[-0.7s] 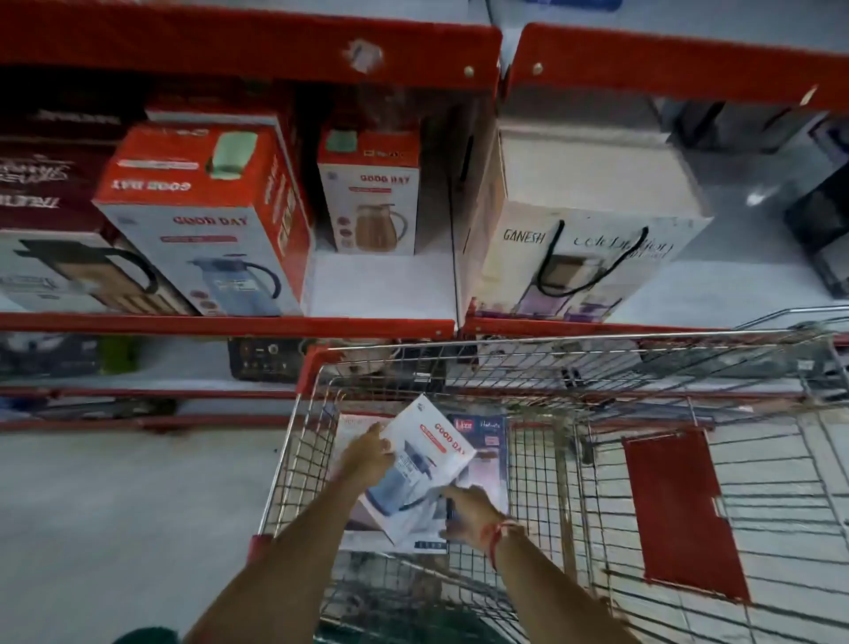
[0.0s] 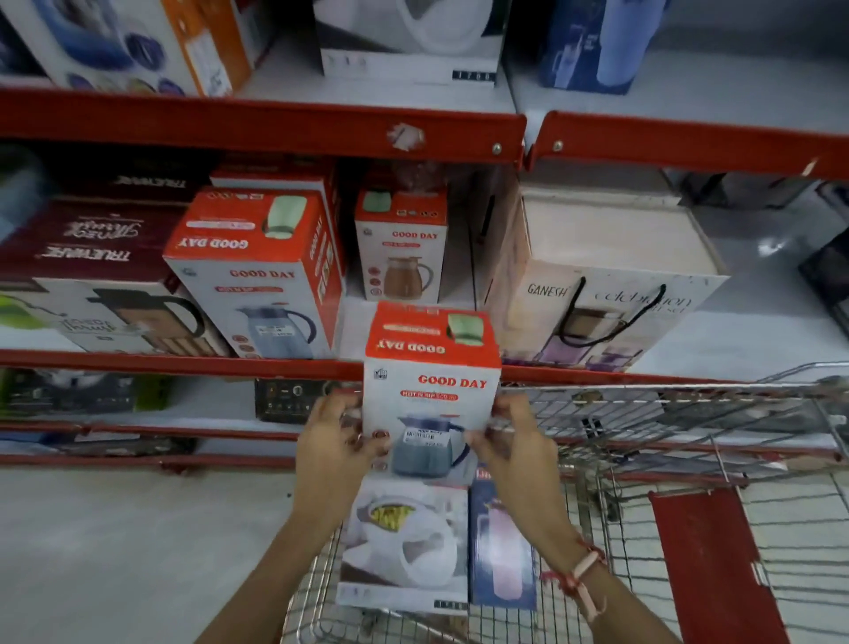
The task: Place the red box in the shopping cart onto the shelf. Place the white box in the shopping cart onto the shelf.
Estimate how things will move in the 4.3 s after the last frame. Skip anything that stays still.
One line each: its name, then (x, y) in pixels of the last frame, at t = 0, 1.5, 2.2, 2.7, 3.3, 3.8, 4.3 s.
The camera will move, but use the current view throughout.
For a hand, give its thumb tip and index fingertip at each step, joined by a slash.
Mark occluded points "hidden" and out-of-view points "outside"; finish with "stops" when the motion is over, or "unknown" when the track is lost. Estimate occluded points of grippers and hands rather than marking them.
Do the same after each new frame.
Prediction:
red and white Good Day flask box: (427, 396) (398, 292) stops
white Rishabh casserole box: (405, 546) (406, 520) (415, 480) (414, 294) outside outside outside
left hand: (390, 441)/(374, 401) (371, 537)/(353, 517) (340, 504)/(330, 469) (291, 335)/(275, 280) outside (334, 69)/(301, 12) (435, 400)/(443, 385)
right hand: (466, 432)/(484, 406) (440, 527)/(451, 525) (496, 505)/(497, 473) (546, 342)/(598, 255) outside (525, 78)/(552, 11) (511, 441)/(509, 432)

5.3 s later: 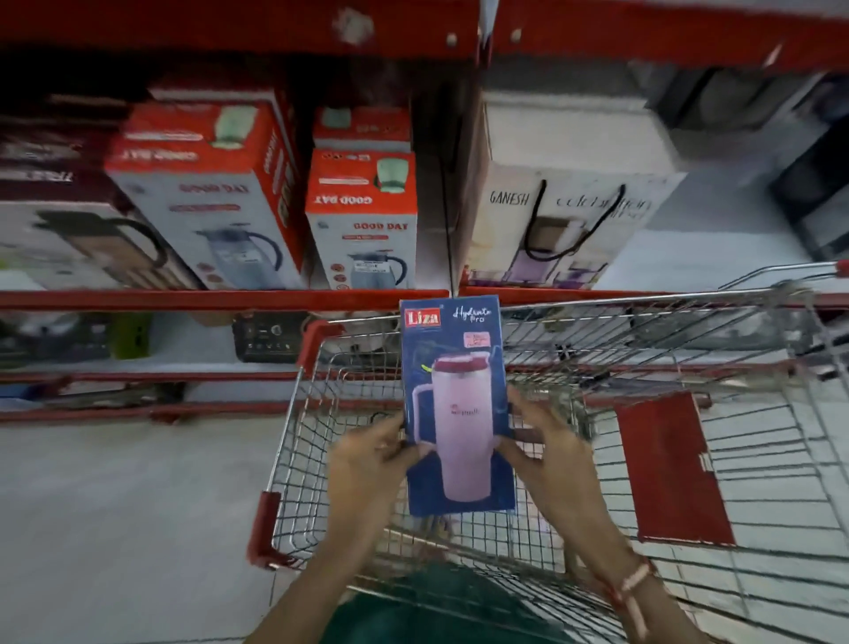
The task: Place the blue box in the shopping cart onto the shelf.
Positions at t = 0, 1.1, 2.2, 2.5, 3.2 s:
blue Liza tumbler box: (458, 405) outside outside outside outside
left hand: (431, 449)/(434, 413) outside outside outside outside
right hand: (494, 440)/(503, 384) outside outside outside outside

